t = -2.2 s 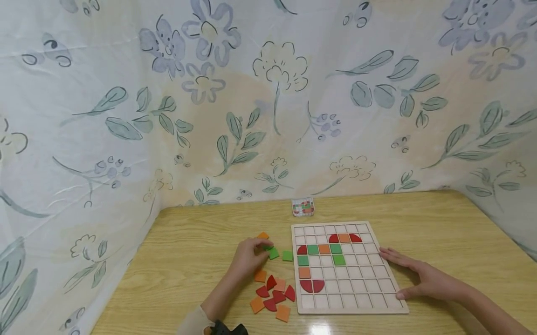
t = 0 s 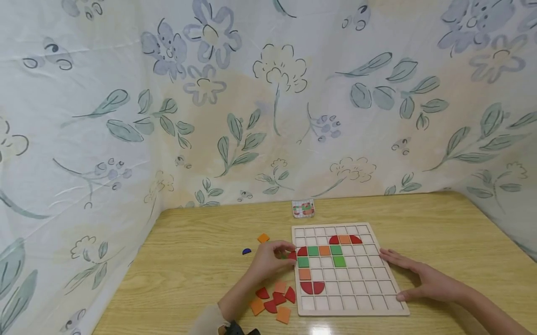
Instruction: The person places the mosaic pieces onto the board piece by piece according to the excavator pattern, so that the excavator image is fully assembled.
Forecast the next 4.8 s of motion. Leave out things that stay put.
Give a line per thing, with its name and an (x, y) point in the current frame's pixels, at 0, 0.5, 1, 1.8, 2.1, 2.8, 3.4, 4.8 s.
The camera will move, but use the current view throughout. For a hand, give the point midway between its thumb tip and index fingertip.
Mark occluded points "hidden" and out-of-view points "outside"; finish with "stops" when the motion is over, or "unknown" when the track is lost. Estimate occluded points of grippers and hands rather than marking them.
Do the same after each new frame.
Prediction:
red quarter-circle tile: (292, 255) (336, 249) (348, 249) stops
left hand: (299, 257) (343, 251) (356, 250) (354, 252) (348, 251) (282, 254) (281, 259) (283, 252)

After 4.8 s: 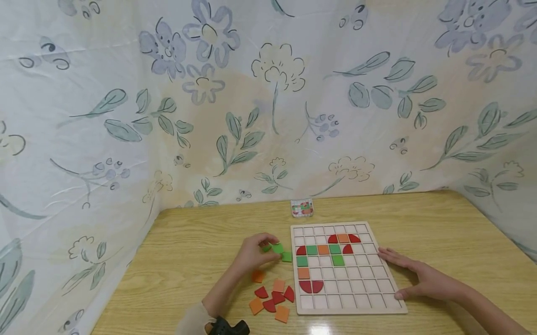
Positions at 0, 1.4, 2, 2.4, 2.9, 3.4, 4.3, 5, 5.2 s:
green square tile: (278, 248) (348, 258) stops
green square tile: (287, 256) (287, 256) (287, 256) (287, 256) (287, 256) (286, 256) (284, 255) (293, 250) (305, 252)
left hand: (282, 251) (352, 262) (357, 262) (333, 253) (287, 250) (289, 258) (287, 256) (297, 253) (310, 254)

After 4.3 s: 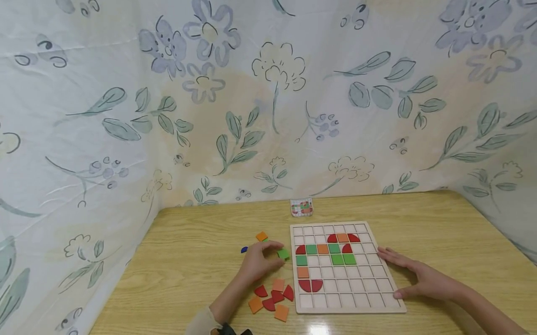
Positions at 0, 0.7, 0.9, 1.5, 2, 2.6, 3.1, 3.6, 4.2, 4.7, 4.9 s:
green square tile: (284, 254) (293, 250) (305, 251) (347, 256) (361, 257) stops
left hand: (287, 256) (297, 253) (309, 254) (352, 259) (365, 260) (365, 259) (335, 247) (271, 240) (270, 247) stops

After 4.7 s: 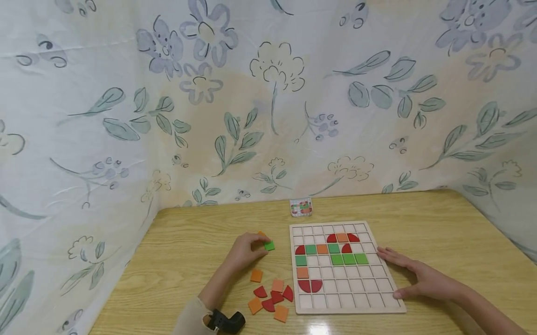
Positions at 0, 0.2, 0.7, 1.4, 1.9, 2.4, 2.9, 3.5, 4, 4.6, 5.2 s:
green square tile: (269, 246) (269, 246) (268, 240) (298, 240) (333, 241) (353, 247) (358, 247) stops
left hand: (271, 249) (271, 248) (269, 242) (300, 241) (336, 242) (356, 250) (361, 250) (360, 249) (344, 249) (266, 248) (247, 250)

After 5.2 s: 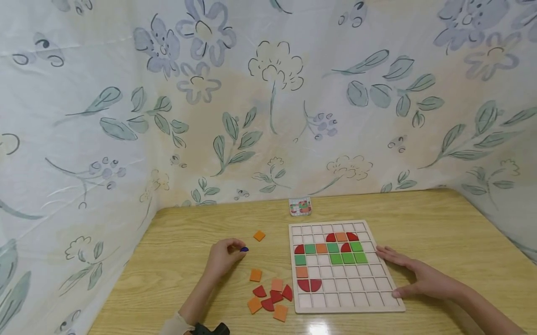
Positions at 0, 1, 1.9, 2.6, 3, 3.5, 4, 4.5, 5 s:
blue semicircle tile: (244, 248) (251, 247) (256, 246) (255, 242) (273, 241) (320, 238) (352, 241) (368, 245) (369, 245)
left hand: (247, 251) (258, 248) (259, 248) (260, 245) (277, 242) (325, 240) (360, 244) (376, 248) (376, 245)

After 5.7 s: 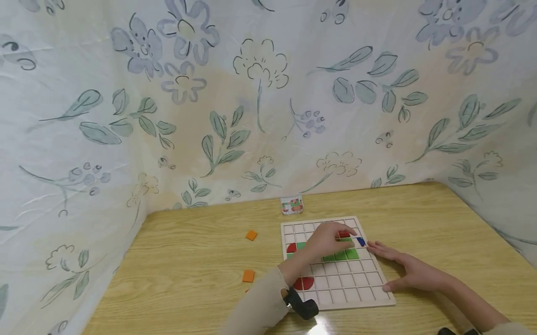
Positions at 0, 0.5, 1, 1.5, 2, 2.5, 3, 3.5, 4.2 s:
salmon square tile: (270, 284) (270, 284) (270, 284) (271, 283) (272, 284) (261, 261) (261, 261) (259, 256) (318, 255)
left hand: (358, 240) (283, 233) (256, 251) (274, 280) (275, 278) (263, 258) (264, 260) (264, 258) (324, 256)

